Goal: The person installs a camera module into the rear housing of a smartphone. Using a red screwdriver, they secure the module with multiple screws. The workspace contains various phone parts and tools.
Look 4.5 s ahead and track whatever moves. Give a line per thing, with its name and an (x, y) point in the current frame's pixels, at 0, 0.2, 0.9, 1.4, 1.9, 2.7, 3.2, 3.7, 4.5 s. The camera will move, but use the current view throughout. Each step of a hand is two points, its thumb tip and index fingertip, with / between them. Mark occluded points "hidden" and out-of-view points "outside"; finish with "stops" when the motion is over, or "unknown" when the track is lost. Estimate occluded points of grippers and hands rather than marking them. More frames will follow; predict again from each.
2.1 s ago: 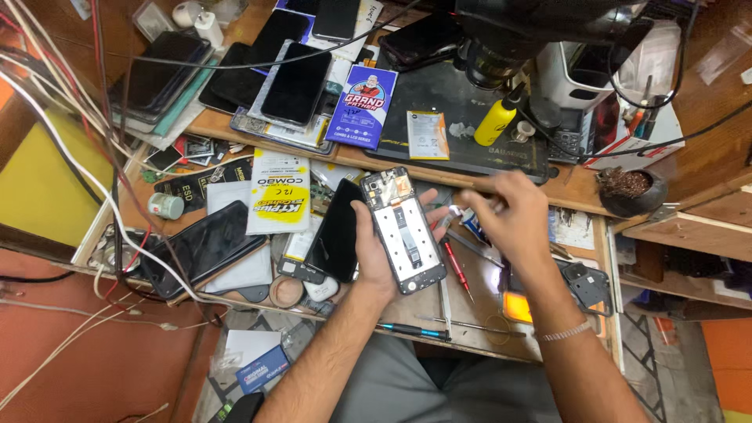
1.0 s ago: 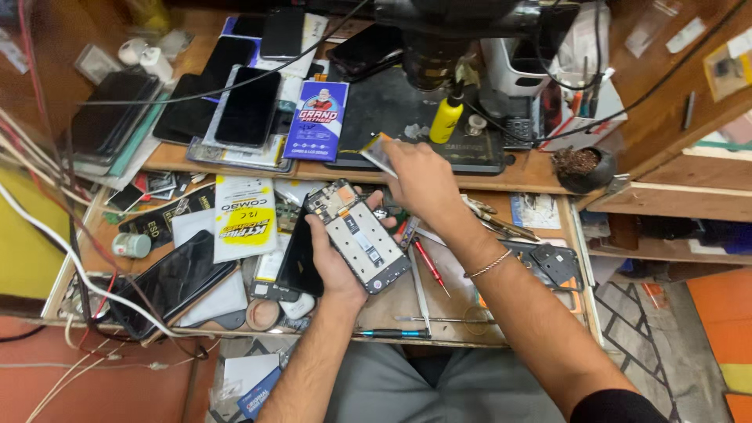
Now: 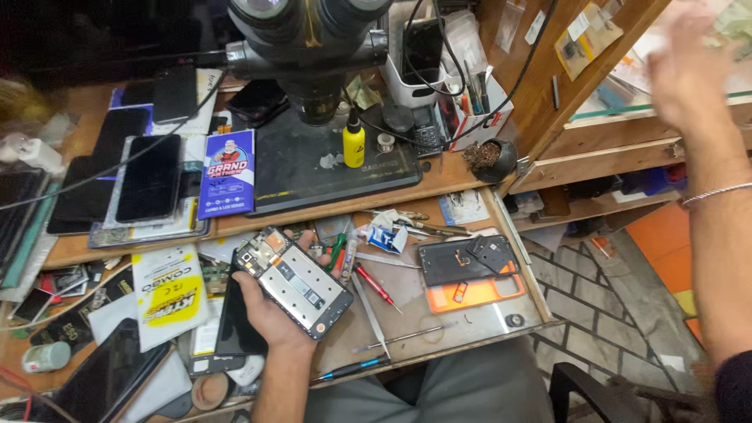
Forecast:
opened smartphone chassis: (293, 283) (294, 281) (303, 279) (286, 288) (312, 272) (324, 265) (315, 263) (321, 263) (327, 272)
white and orange phone battery: hidden hidden hidden (589, 89) (495, 153) (322, 271) (313, 274) (319, 274) (324, 287)
left hand: (233, 276)/(281, 235) (234, 273)/(286, 233) (240, 266)/(297, 228) (223, 281)/(284, 237) (254, 255)/(319, 242) (274, 253)/(320, 233) (310, 256)/(304, 234) (317, 259)/(305, 236) (334, 275)/(325, 248)
right hand: (656, 57)/(686, 21) (653, 55)/(653, 46) (617, 60)/(627, 44) (595, 102)/(600, 65) unknown

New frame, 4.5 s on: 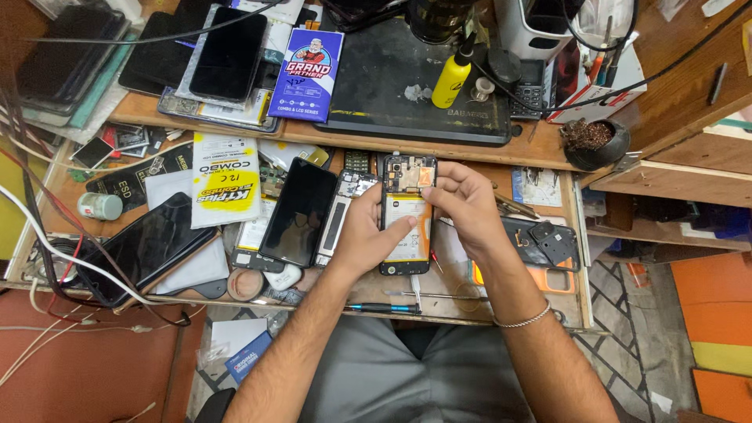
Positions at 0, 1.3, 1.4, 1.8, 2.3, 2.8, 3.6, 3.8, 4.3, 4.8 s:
opened smartphone chassis: (407, 214) (397, 210) (392, 206) (401, 210) (415, 227) (414, 232) (424, 241) (422, 244) (423, 240) (420, 234)
white and orange phone battery: (405, 228) (398, 221) (394, 217) (403, 224) (415, 240) (416, 244) (423, 252) (421, 254) (423, 253) (421, 246)
small module with flex cable: (521, 239) (521, 239) (521, 239) (521, 239) (521, 239) (521, 239) (478, 229) (465, 226) (431, 219) (431, 226)
left hand: (414, 219)/(412, 189) (402, 210)/(397, 185) (399, 208)/(393, 183) (403, 207)/(401, 185) (414, 216)/(414, 192) (416, 220)/(414, 195) (426, 233)/(427, 200) (425, 234)/(409, 183) (429, 231)/(433, 232) (424, 222)/(432, 226)
right hand: (427, 191)/(423, 171) (414, 215)/(417, 189) (411, 227)/(416, 200) (557, 210)/(563, 197) (554, 264)/(581, 245) (549, 247)/(562, 231) (517, 251)/(518, 233) (516, 251)/(516, 241) (440, 231)/(438, 209) (444, 236)/(447, 223)

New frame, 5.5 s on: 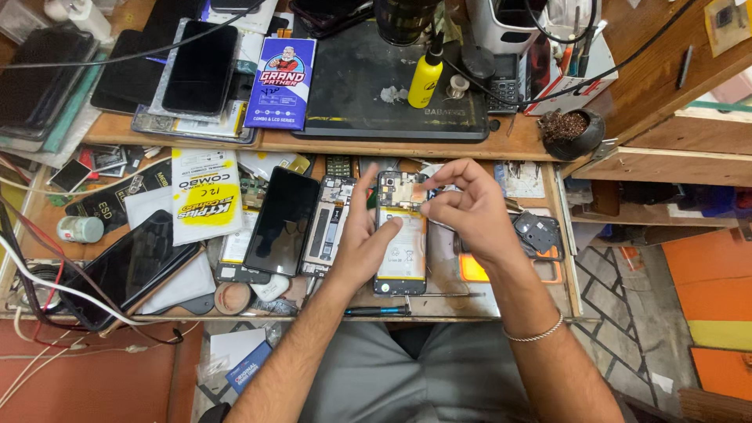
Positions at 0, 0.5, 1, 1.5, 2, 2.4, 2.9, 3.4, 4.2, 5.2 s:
opened smartphone chassis: (401, 233) (401, 237) (400, 237) (396, 236) (393, 239) (391, 233) (410, 234) (434, 243) (431, 211) (422, 223)
white and orange phone battery: (401, 246) (400, 251) (399, 251) (397, 251) (393, 254) (392, 246) (410, 246) (433, 253) (431, 225) (422, 236)
small module with flex cable: (419, 208) (403, 206) (402, 206) (400, 204) (391, 208) (386, 204) hidden hidden hidden hidden
left hand: (397, 222)/(380, 172) (392, 220)/(400, 191) (392, 216)/(398, 191) (388, 215)/(396, 195) (380, 217)/(391, 198) (376, 210)/(386, 197) (357, 221)/(348, 193) outside outside outside
right hand: (427, 208)/(438, 179) (414, 208)/(430, 178) (412, 208)/(429, 176) (408, 212)/(426, 180) (396, 217)/(412, 188) (415, 215)/(435, 180) (416, 238)/(421, 215) (438, 243)/(442, 218) (436, 216)/(438, 194) (428, 227)/(432, 203)

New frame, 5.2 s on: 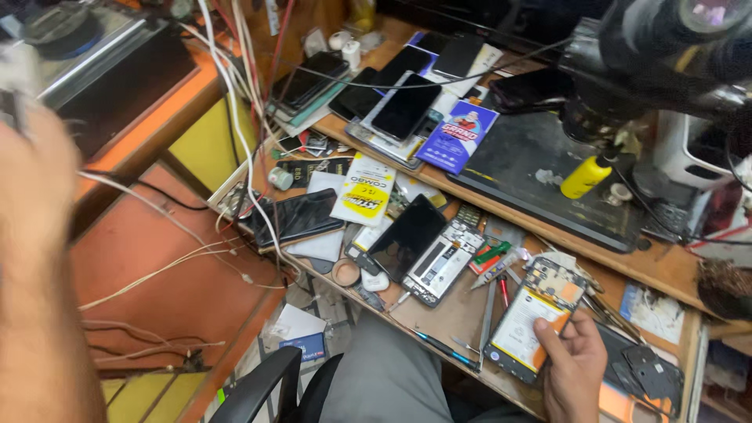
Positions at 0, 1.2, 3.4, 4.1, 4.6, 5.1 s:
opened smartphone chassis: (536, 317) (535, 322) hidden hidden (536, 293) (517, 318)
white and orange phone battery: (530, 329) (529, 334) hidden hidden (522, 307) (510, 326)
white phone housing with black label: (16, 80) (394, 132) stops
left hand: (88, 138)/(35, 97) outside unknown

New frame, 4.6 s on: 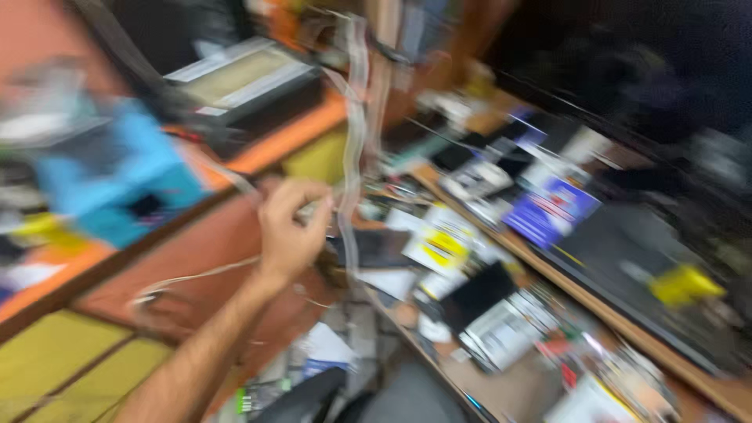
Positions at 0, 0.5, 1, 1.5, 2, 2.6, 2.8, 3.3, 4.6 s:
opened smartphone chassis: (611, 394) (589, 414) (581, 416) outside outside outside outside outside outside
white and orange phone battery: (593, 404) (580, 421) outside outside outside outside outside outside outside
black camera and motherboard cover: outside outside outside outside outside (640, 414) (640, 414) (644, 404) outside
left hand: (331, 199)/(329, 195) (586, 399)/(582, 378) (590, 405)/(597, 394) (600, 419)/(604, 409) outside outside outside (584, 406)/outside outside/(599, 417)
right hand: (555, 368)/(579, 354) (598, 422)/(612, 406) outside/(601, 408) outside outside outside outside/(642, 422) (621, 415)/(639, 417) outside

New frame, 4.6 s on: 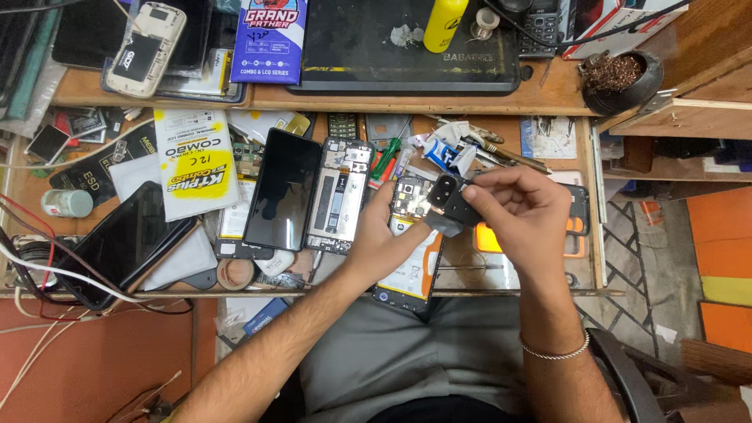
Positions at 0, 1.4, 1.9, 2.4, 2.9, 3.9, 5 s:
opened smartphone chassis: (411, 243) (421, 241) (427, 239) (421, 242) (412, 238) (410, 238) (420, 235)
white and orange phone battery: (409, 260) (419, 257) (424, 254) (418, 257) (408, 254) (407, 255) (416, 254)
black camera and motherboard cover: (454, 203) (429, 203) (434, 201) (431, 203) (421, 196) (418, 196) (426, 202)
left hand: (430, 221)/(422, 193) (421, 214)/(426, 191) (417, 205)/(427, 192) (411, 203)/(425, 205) (409, 180)/(422, 188) (404, 179)/(415, 188) (407, 194)/(420, 198)
right hand: (471, 191)/(479, 180) (443, 184)/(447, 172) (449, 200)/(456, 170) (446, 202)/(448, 180) (453, 192)/(435, 178) (440, 216)/(438, 175) (448, 217)/(449, 182)

